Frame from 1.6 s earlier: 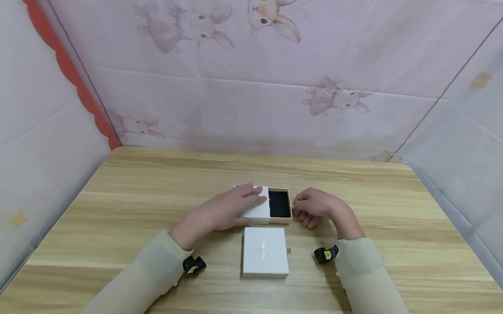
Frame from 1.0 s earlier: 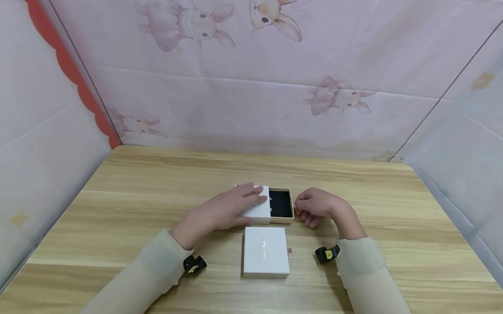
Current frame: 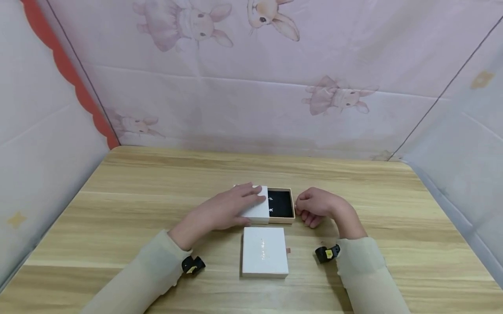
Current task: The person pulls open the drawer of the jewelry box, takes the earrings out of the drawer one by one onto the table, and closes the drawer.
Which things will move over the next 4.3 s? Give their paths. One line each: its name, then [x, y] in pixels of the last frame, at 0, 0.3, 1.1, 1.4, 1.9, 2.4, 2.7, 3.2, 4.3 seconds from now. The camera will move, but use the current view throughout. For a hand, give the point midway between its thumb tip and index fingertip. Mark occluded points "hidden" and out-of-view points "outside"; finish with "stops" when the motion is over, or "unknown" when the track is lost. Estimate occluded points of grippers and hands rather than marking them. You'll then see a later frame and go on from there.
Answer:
right hand: [294, 210] [295, 210] [296, 210] [297, 210] [298, 210] [298, 210] [298, 210] [299, 211] [276, 207]

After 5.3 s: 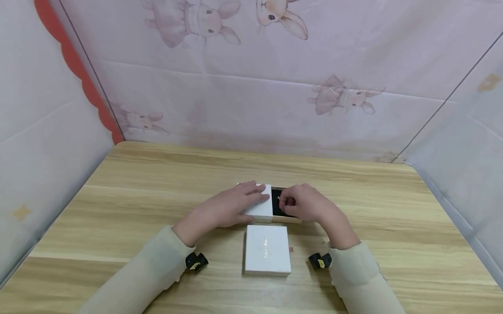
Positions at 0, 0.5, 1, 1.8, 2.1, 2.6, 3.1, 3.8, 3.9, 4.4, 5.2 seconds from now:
right hand: [281, 209] [281, 207] [296, 198] [310, 196] [311, 196] [311, 198] [311, 199] [307, 195] [306, 194] [287, 196] [276, 199]

